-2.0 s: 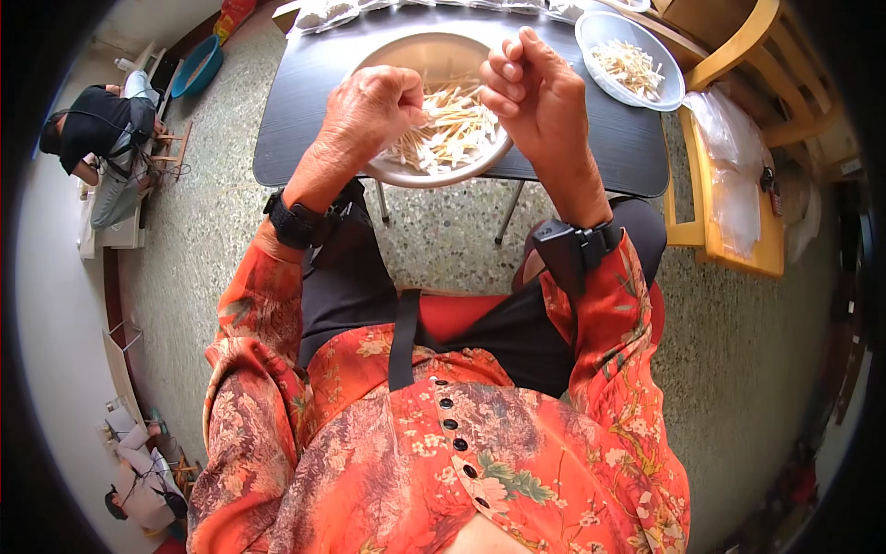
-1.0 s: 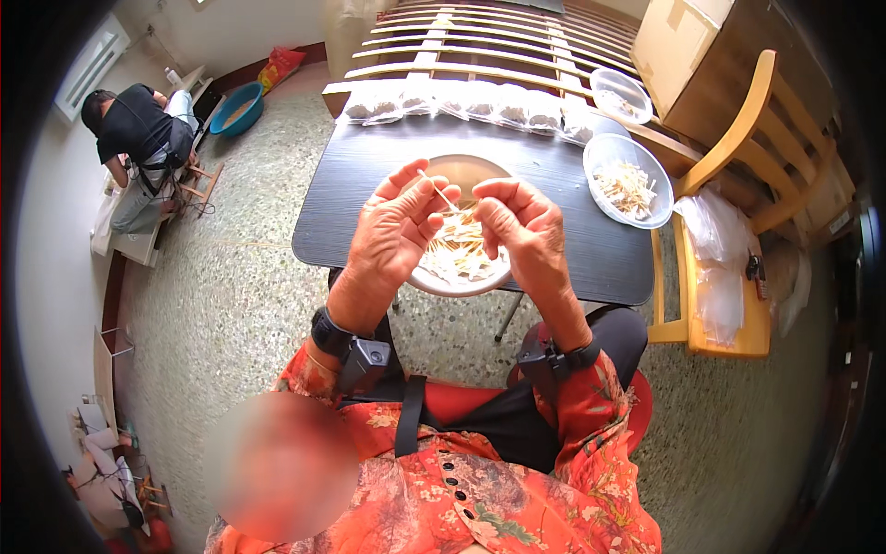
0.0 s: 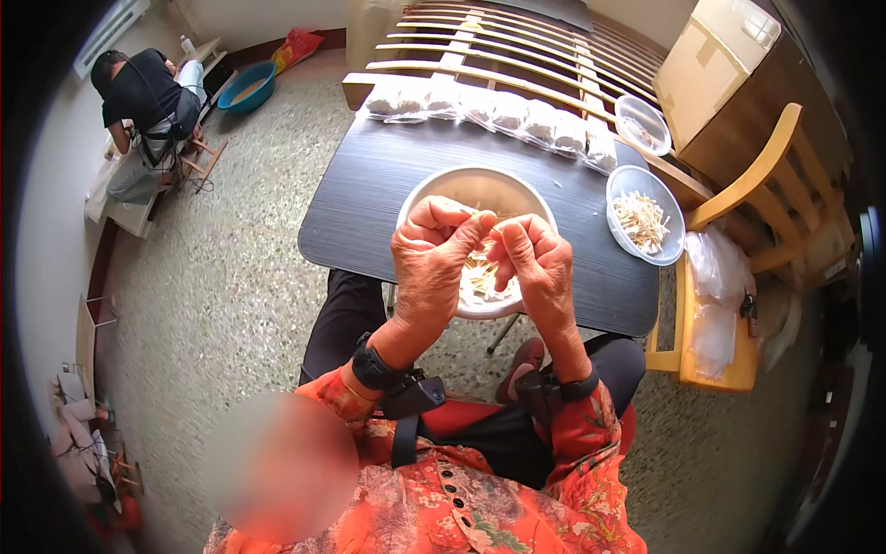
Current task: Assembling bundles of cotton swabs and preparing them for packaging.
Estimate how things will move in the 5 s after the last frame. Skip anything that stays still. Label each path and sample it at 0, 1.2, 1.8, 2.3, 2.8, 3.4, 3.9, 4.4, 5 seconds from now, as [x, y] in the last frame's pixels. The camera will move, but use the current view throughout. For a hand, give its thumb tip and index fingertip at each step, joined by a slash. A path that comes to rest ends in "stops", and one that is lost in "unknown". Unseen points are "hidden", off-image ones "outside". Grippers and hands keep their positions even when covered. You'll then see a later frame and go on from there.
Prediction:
left hand: [483, 219]/[468, 218] [457, 220]/[478, 208] [466, 213]/[474, 226] [451, 205]/[454, 228] [494, 251]/[485, 257] [458, 266]/[472, 239] [306, 188]/[302, 210] [384, 239]/[380, 263] [321, 269]/[330, 284]
right hand: [502, 230]/[498, 237] [535, 236]/[525, 239] [519, 231]/[515, 241] [496, 222]/[492, 232] [509, 259]/[504, 288] [508, 297]/[497, 286] [564, 308]/[555, 314] [581, 321]/[574, 322] [604, 344]/[599, 345]

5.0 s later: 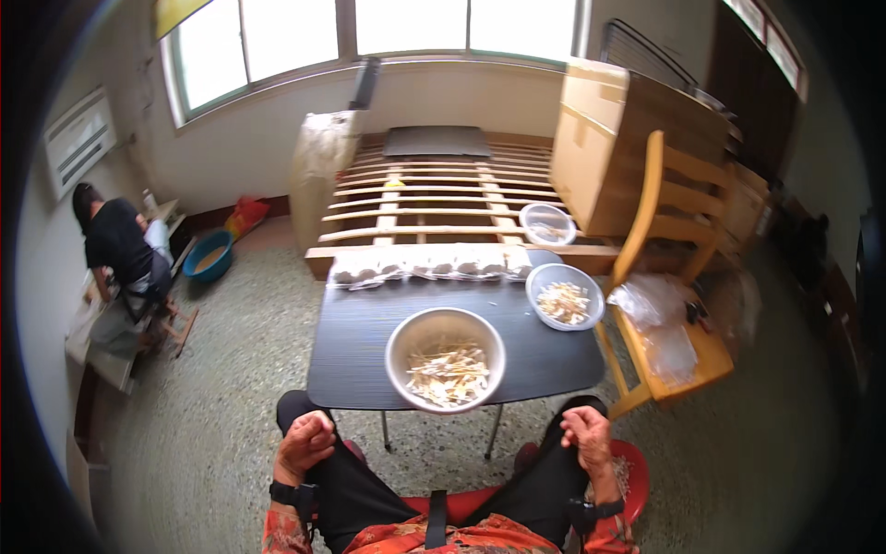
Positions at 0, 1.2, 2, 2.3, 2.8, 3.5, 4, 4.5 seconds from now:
left hand: [316, 416]/[327, 428] [310, 411]/[317, 421] [292, 418]/[294, 427] [305, 408]/[311, 418] [309, 401]/[321, 409] [314, 404]/[326, 408] [323, 408]/[338, 412] [354, 421]/[374, 424]
right hand: [572, 414]/[569, 416] [579, 415]/[575, 417] [584, 416]/[581, 416] [572, 413]/[570, 413] [569, 414]/[566, 414] [558, 404]/[555, 405] [550, 405]/[546, 407] [528, 408]/[524, 411]

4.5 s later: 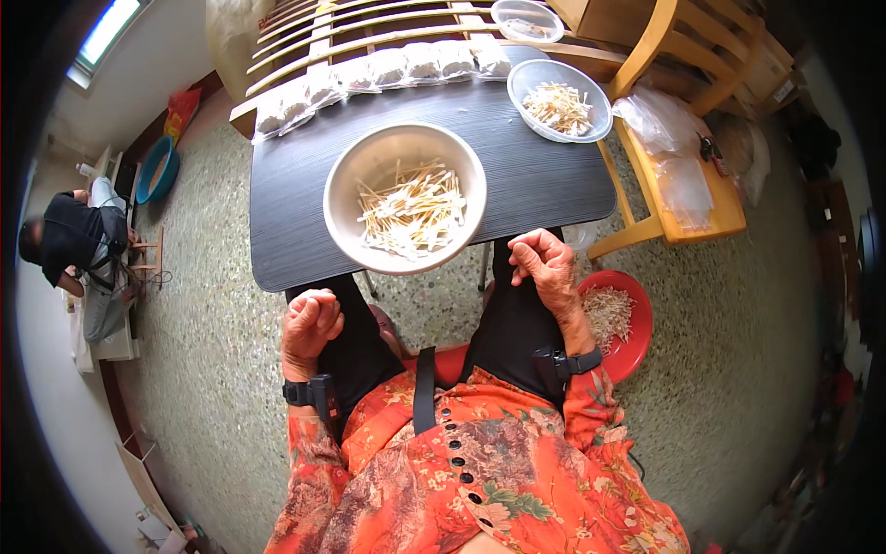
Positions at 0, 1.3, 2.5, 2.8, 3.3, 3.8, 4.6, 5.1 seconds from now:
small bunch of cotton swabs: hidden hidden hidden hidden [329, 227] [330, 247] [325, 226] [320, 226]
wooden cotton swab: hidden hidden hidden [372, 190] [391, 186] [381, 200] stops
left hand: [308, 300]/[332, 297] [316, 267]/[345, 271] [308, 214]/[332, 209] [310, 208]/[334, 204] [357, 214]/[358, 202] [369, 219]/[360, 201] [343, 208]/[359, 202] [334, 212]/[350, 193]
right hand: [517, 245]/[513, 247] [505, 240]/[503, 250] [389, 214]/[385, 209] [383, 194]/[376, 191] [416, 160]/[411, 159] [399, 186]/[387, 190] [390, 206]/[382, 184] [415, 186]/[403, 180]

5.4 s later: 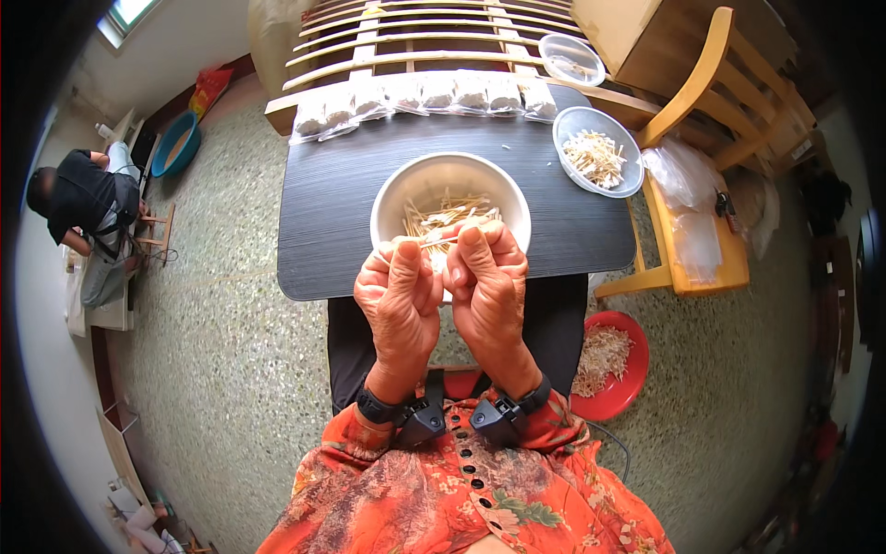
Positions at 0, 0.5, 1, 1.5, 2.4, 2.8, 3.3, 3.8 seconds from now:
small bunch of cotton swabs: [383, 253] [384, 260] [385, 267] [392, 266] hidden hidden [367, 192] hidden
wooden cotton swab: [438, 242] [426, 239] [441, 248] [436, 247] [478, 223] [473, 198] hidden hidden
left hand: [397, 245]/[415, 251] [382, 232]/[384, 272] [413, 246]/[413, 267] [421, 253]/[420, 247] [456, 221]/[466, 224] [453, 193]/[472, 183] [345, 177]/[365, 171] [314, 206]/[334, 205]
right hand: [474, 231]/[468, 236] [489, 226]/[449, 217] [473, 232]/[456, 238] [467, 235]/[450, 246] [501, 202]/[494, 227] [504, 189]/[486, 198] [509, 212]/[513, 209] [421, 237]/[423, 231]

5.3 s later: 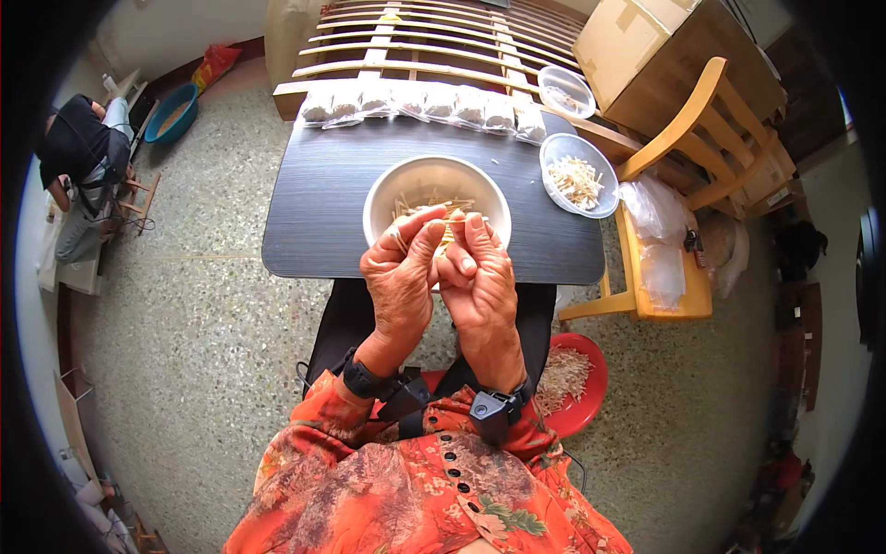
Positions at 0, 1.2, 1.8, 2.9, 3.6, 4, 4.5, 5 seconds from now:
small bunch of cotton swabs: [400, 242] [395, 246] [399, 247] [406, 255] [407, 260] hidden hidden hidden
wooden cotton swab: [457, 222] [459, 233] [456, 231] [460, 237] [449, 237] [442, 236] [441, 224] [421, 223]
left hand: [435, 228]/[437, 212] [433, 223]/[434, 237] [440, 229]/[448, 219] [450, 235]/[453, 233] [456, 239]/[461, 226] [416, 225]/[446, 224] [412, 221]/[436, 213] [408, 226]/[414, 214]
right hand: [482, 216]/[469, 217] [487, 231]/[476, 229] [485, 231]/[470, 223] [480, 234]/[468, 242] [472, 243]/[467, 237] [462, 243]/[459, 233] [464, 225]/[457, 225] [448, 216]/[437, 230]

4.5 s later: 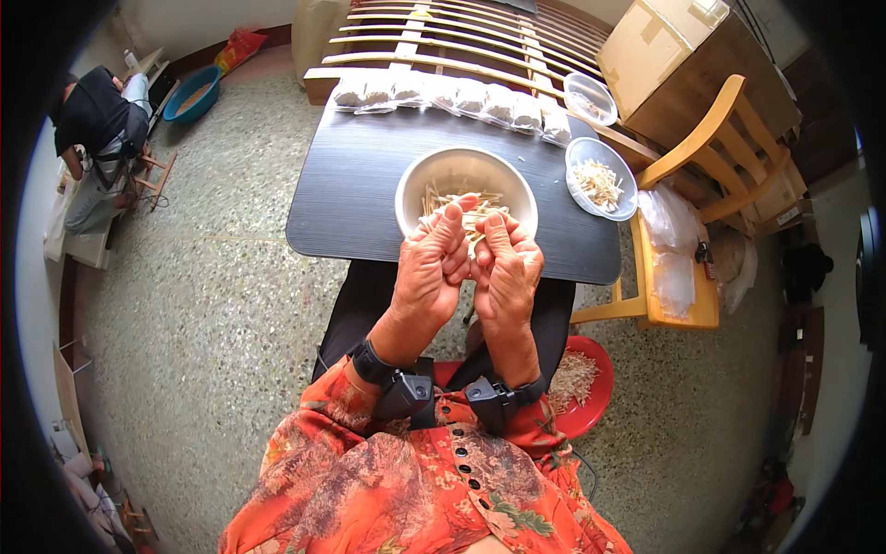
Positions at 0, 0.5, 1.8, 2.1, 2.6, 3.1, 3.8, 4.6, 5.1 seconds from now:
small bunch of cotton swabs: hidden hidden [358, 205] [347, 202] [361, 198] hidden hidden hidden [415, 227]
wooden cotton swab: [473, 212] [455, 209] hidden hidden hidden hidden hidden hidden hidden
wooden cotton swab: hidden hidden hidden hidden [472, 187] [478, 204] [469, 216] [474, 215] [484, 216]
left hand: [448, 205]/[469, 201] [444, 210]/[449, 200] [365, 180]/[390, 189] [356, 182]/[382, 191] [377, 181]/[398, 187] [472, 223]/[459, 204] [459, 212]/[448, 230] [466, 217]/[460, 220] [458, 213]/[467, 208]
right hand: [496, 214]/[489, 215] [481, 205]/[469, 218] [477, 214]/[478, 209] [465, 217]/[460, 208] [467, 193]/[466, 185] [506, 190]/[498, 197] [489, 209]/[485, 205] [492, 209]/[478, 206] [487, 215]/[480, 206]

